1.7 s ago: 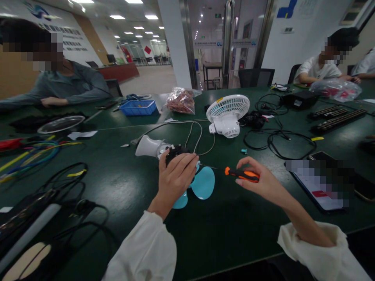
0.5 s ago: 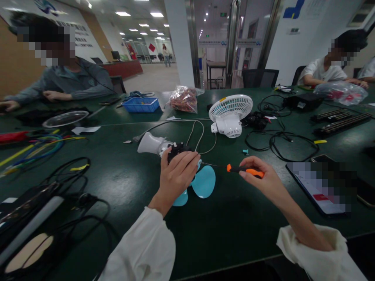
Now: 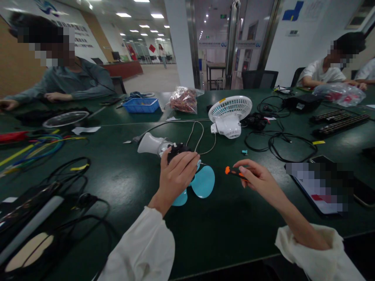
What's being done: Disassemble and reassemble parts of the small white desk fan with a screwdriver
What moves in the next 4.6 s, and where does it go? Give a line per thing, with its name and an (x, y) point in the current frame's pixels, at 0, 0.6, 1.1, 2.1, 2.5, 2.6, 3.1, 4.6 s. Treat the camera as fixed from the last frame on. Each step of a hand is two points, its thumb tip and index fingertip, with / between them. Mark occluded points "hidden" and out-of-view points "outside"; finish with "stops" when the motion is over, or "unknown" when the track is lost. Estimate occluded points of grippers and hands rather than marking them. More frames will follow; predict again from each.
orange and black screwdriver: (236, 173) (238, 164) (236, 166) (229, 171) (231, 164) (231, 167) (244, 160) (278, 163)
fan motor assembly with blue blades: (176, 154) (176, 153) (175, 154) (173, 148) (172, 130) (169, 126) (164, 122) (167, 123)
left hand: (194, 165)/(200, 159) (194, 165)/(200, 158) (193, 166)/(200, 159) (192, 159)/(199, 152) (189, 133)/(192, 129) (187, 128)/(189, 123) (185, 126)/(181, 110) (207, 159)/(210, 155)
right hand: (238, 170)/(233, 168) (244, 170)/(245, 160) (246, 164)/(242, 158) (234, 172)/(232, 175) (236, 166)/(235, 168) (236, 166)/(236, 166) (248, 167)/(252, 166) (247, 155)/(243, 153)

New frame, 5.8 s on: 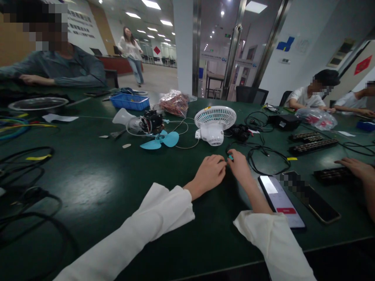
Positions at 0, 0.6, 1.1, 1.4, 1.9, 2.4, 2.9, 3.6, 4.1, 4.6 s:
white fan housing with grille: (214, 125) (214, 125) (215, 122) (212, 123) (202, 142) (187, 157) (177, 159) (177, 158) (173, 156) (170, 154)
small teal knob: (230, 157) (228, 158) (228, 158) (227, 159) (219, 164) (201, 174) (201, 176) (201, 180) (194, 180) (202, 174)
left hand: (225, 168)/(227, 165) (227, 140)/(206, 126) (222, 139)/(204, 127) (218, 144)/(199, 129) (203, 168)/(184, 146) (189, 188)/(167, 162) (188, 203)/(188, 183) (187, 190)/(194, 183) (186, 186)/(191, 182) (186, 181)/(193, 174)
right hand: (230, 159)/(227, 154) (229, 161)/(225, 157) (229, 160)/(224, 156) (227, 161)/(223, 157) (218, 166)/(212, 162) (203, 177)/(195, 176) (193, 183)/(190, 180) (199, 175)/(196, 177) (195, 179)/(191, 176) (207, 180)/(197, 171)

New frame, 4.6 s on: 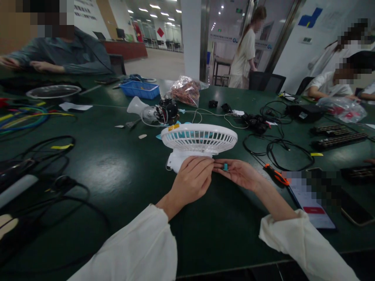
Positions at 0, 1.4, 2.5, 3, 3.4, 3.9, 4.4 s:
small teal knob: (226, 166) (216, 165) (213, 169) stops
right hand: (228, 172)/(218, 162) (219, 163)/(217, 163) (217, 169)/(213, 165) stops

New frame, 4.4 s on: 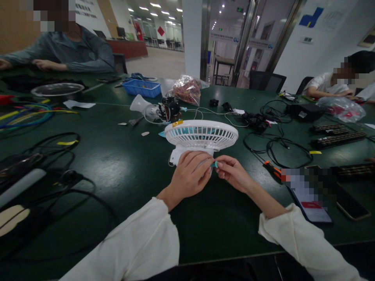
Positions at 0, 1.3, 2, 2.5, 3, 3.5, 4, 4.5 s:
right hand: (217, 165)/(215, 162) (223, 165)/(220, 157) (223, 157)/(219, 157) (222, 158)/(223, 158) (219, 163)/(217, 159) (218, 168)/(217, 167) stops

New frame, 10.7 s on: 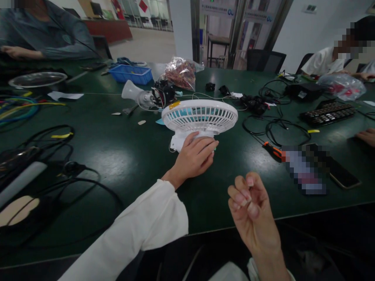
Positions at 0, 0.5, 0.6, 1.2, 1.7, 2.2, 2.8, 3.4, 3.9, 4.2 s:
orange and black screwdriver: (270, 149) (270, 149) (270, 149) (269, 145) (279, 98) (255, 133) (252, 134) (251, 134) (249, 132) (249, 131)
right hand: (249, 210)/(253, 192) (226, 203)/(221, 214) (244, 185)/(237, 187) (267, 148)/(269, 144) (281, 99)/(284, 90) (256, 126)/(261, 119) (252, 129)/(255, 124) (254, 131)/(256, 121) (254, 130)/(259, 112) (259, 130)/(261, 122)

